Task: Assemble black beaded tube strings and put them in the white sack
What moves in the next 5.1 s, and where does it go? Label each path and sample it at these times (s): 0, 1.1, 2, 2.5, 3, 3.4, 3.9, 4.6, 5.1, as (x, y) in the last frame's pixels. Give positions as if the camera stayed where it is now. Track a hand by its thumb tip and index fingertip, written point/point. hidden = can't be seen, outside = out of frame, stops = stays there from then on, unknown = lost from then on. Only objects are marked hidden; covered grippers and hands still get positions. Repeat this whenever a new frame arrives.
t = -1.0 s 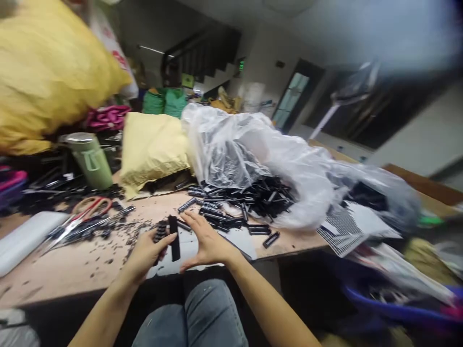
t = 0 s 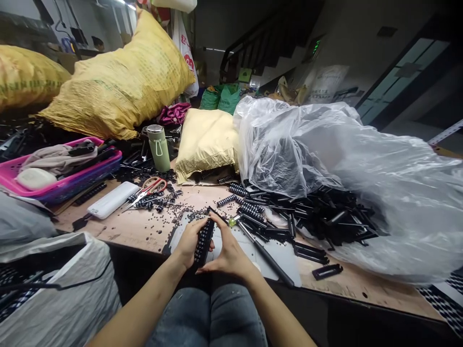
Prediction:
small mallet with yellow-green head: (260, 251) (255, 237) (246, 246) (251, 246) (271, 259) stops
black beaded strip: (201, 243) (210, 241) (21, 258) hidden hidden hidden hidden hidden hidden
black tube shell: (208, 241) (221, 239) (35, 251) hidden hidden hidden hidden hidden hidden
black beaded strip: hidden hidden hidden (229, 199) (207, 218) (216, 224) (215, 229) (214, 237) (208, 240)
black tube shell: hidden hidden hidden hidden (248, 196) (227, 231) (234, 248) (231, 246) (213, 241)
left hand: (209, 218)/(211, 224) (209, 246)/(222, 237) (87, 244)/(84, 220) (229, 203)/(226, 203) (219, 218)/(216, 219) (231, 224)/(222, 227) unknown
right hand: (200, 275)/(213, 216) (258, 255)/(255, 260) (253, 251)/(256, 257) (263, 249)/(263, 244) (252, 206)/(250, 205) (221, 254)/(227, 210) (223, 268)/(231, 221) (219, 277)/(240, 221) (202, 271)/(218, 217)

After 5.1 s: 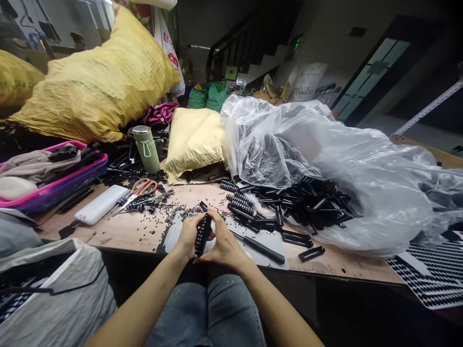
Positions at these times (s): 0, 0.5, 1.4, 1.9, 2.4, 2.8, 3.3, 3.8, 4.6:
small mallet with yellow-green head: (251, 243) (251, 243) (228, 232) (228, 228) (259, 253) stops
black tube shell: (205, 235) (210, 231) (193, 238) (202, 226) hidden hidden hidden hidden hidden
black tube shell: (205, 207) (205, 207) (205, 207) (205, 207) (206, 211) (204, 227) (227, 237) (230, 247) (218, 242)
black beaded strip: hidden hidden hidden hidden hidden hidden hidden (212, 198) (215, 243)
left hand: (207, 214)/(210, 219) (209, 234)/(212, 220) (223, 253)/(217, 229) (198, 230)/(205, 220) (107, 232)/(94, 217) (207, 220)/(204, 227) (219, 175)/(219, 172) (217, 185)/(220, 186) (225, 230)/(226, 225)
right hand: (197, 264)/(209, 212) (206, 245)/(212, 218) (231, 247)/(229, 257) (235, 240)/(237, 250) (216, 219)/(215, 218) (203, 250)/(208, 218) (220, 262)/(233, 215) (223, 277)/(235, 224) (211, 261)/(225, 222)

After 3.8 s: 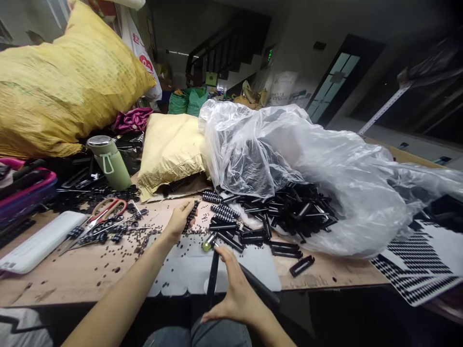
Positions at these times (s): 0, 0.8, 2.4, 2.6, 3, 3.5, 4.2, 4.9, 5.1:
small mallet with yellow-green head: (246, 274) (246, 274) (220, 280) (238, 280) stops
black tube shell: (213, 278) (198, 277) hidden hidden hidden hidden hidden hidden hidden
black beaded strip: (190, 217) (194, 276) hidden hidden hidden hidden hidden hidden hidden
black tube shell: hidden hidden hidden hidden (226, 279) hidden hidden (232, 333) (242, 320)
left hand: (195, 201)/(200, 201) (205, 258)/(208, 249) unknown
right hand: (204, 325)/(218, 247) (190, 301)/(206, 247) (234, 261)/(236, 263) (236, 250)/(233, 249) (230, 279)/(226, 270) (232, 263)/(248, 237) (206, 330)/(209, 317) outside/(235, 289) outside/(248, 283)

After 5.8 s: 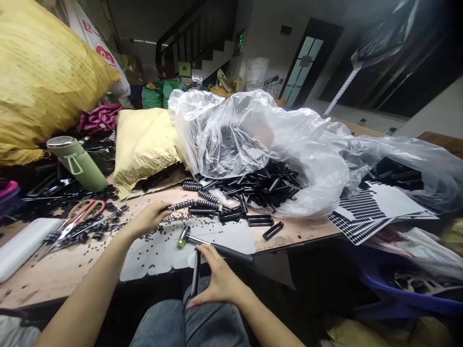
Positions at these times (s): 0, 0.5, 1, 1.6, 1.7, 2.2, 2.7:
small mallet with yellow-green head: (216, 247) (216, 247) (216, 247) (216, 247) (216, 247) (205, 238) (187, 248)
black tube shell: (195, 274) (198, 254) (174, 257) (172, 257) (172, 257) (181, 246) (178, 241)
black beaded strip: (179, 205) (161, 224) (166, 255) (168, 260) (167, 260) (174, 250) (168, 247)
left hand: (172, 212)/(175, 205) (171, 220)/(173, 213) (171, 229)/(178, 229) (174, 228)/(180, 236) (173, 232)/(180, 235) (167, 255)/(181, 242) (178, 256)/(182, 238)
right hand: (193, 314)/(197, 246) (191, 285)/(203, 230) (169, 299)/(177, 227) (164, 289)/(173, 229) (164, 286)/(172, 230) (208, 236)/(211, 232) (206, 255)/(209, 264)

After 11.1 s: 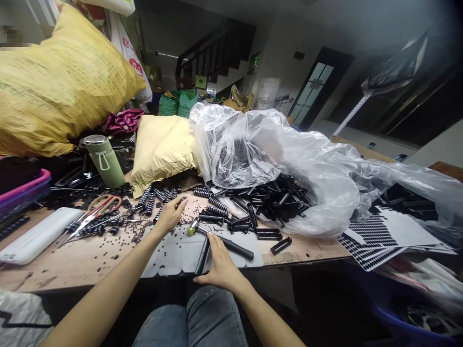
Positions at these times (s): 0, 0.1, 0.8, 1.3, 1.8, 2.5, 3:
small mallet with yellow-green head: (221, 241) (221, 241) (221, 241) (221, 241) (222, 234) (192, 262) (180, 259)
black tube shell: (203, 256) (200, 255) (185, 261) (191, 249) (190, 249) (170, 246) (170, 248)
black beaded strip: (176, 203) (174, 216) (175, 268) (183, 254) (181, 253) (168, 251) hidden
left hand: (186, 202)/(188, 197) (184, 211)/(188, 206) (188, 237)/(192, 242) (185, 259)/(193, 246) (180, 256)/(191, 245) (200, 266)/(195, 240) (195, 252)/(197, 232)
right hand: (195, 286)/(208, 234) (192, 287)/(205, 232) (177, 293)/(190, 234) (192, 264)/(198, 235) (225, 250)/(224, 257) (198, 279)/(200, 286) (186, 264)/(190, 268)

